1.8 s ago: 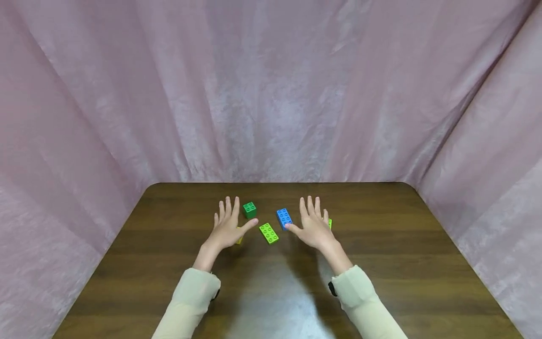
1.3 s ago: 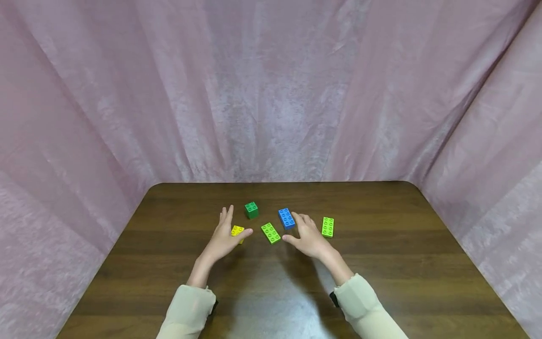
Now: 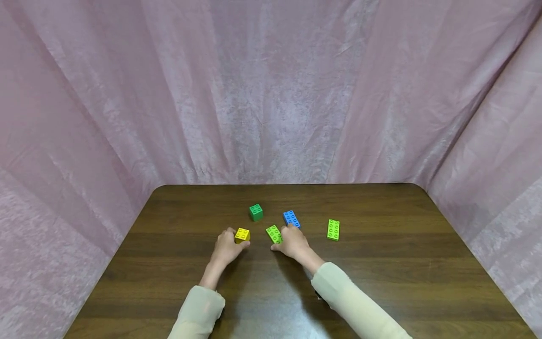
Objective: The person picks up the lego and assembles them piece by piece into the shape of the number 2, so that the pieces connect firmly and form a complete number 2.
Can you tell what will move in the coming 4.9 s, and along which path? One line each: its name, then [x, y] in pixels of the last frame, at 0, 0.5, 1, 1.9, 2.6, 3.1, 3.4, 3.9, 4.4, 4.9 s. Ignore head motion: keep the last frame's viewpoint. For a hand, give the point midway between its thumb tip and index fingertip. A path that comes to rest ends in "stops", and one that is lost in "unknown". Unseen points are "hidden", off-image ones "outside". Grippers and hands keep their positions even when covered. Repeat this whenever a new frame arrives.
yellow square brick: [243, 234] [242, 234] [243, 233] [244, 224] [246, 223] [250, 228] [257, 238] [264, 247] [268, 253] [271, 252]
lime green flat brick: [275, 234] [275, 234] [274, 234] [273, 226] [278, 229] [285, 236] [287, 243] [292, 257] [295, 264] [295, 265]
left hand: [241, 237] [239, 239] [240, 235] [242, 227] [242, 225] [245, 230] [252, 240] [257, 249] [263, 254] [265, 253]
right hand: [274, 242] [273, 240] [276, 237] [274, 230] [278, 232] [286, 239] [289, 247] [294, 258] [295, 264] [296, 266]

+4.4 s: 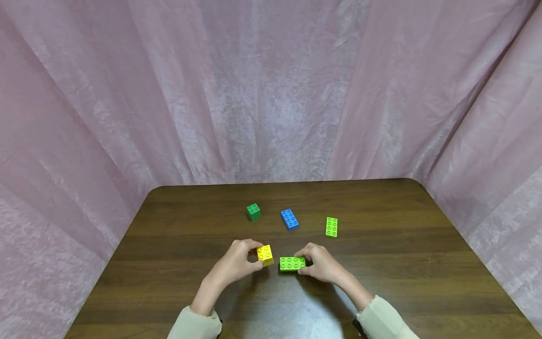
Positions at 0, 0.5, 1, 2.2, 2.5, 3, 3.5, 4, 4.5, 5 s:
yellow square brick: [265, 255] [267, 254] [268, 252] [279, 249] [278, 248] [281, 254] [282, 256] [286, 258] stops
left hand: [261, 255] [263, 253] [264, 252] [276, 249] [276, 250] [278, 254] [280, 257] [283, 259] stops

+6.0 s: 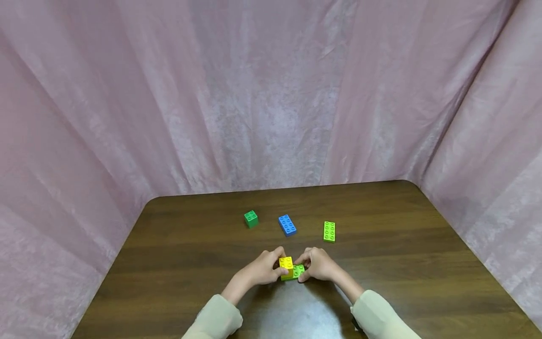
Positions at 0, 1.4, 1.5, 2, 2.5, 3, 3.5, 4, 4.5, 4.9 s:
left hand: [284, 267] [284, 267] [284, 267] [284, 268] [284, 268] [285, 267] [284, 261] [278, 236] [278, 219] [282, 217]

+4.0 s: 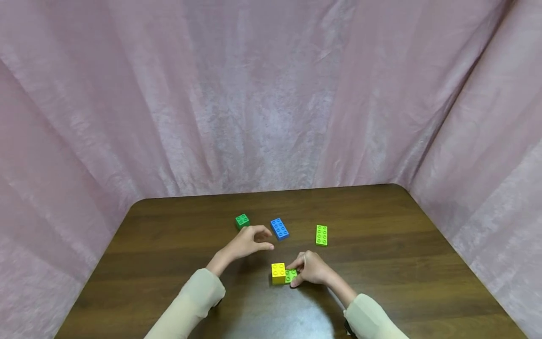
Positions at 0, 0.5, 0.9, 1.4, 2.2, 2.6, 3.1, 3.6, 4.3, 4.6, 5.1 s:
blue rectangular brick: [279, 229] [279, 229] [279, 229] [279, 229] [280, 229] [279, 226] [276, 232] [282, 254] [284, 261] stops
left hand: [271, 240] [271, 222] [274, 220] [278, 224] [273, 228] [271, 226] [268, 233] [273, 254] [275, 263] stops

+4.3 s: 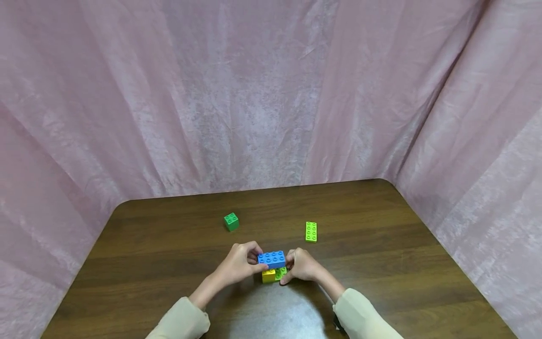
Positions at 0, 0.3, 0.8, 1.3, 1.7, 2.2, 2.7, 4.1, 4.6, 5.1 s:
right hand: [281, 277] [282, 277] [281, 278] [282, 277] [283, 276] [284, 276] [284, 277] [281, 274] [280, 248] [269, 222]

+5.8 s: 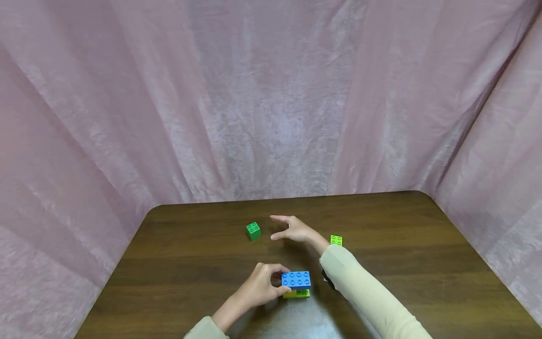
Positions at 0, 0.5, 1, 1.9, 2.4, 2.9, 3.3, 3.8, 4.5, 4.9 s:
dark green square brick: [253, 231] [253, 231] [253, 231] [253, 232] [254, 231] [262, 229] [272, 228] [285, 237] [303, 259] [305, 263]
right hand: [269, 225] [260, 227] [255, 231] [250, 229] [251, 229] [260, 227] [270, 226] [282, 236] [301, 260] [303, 263]

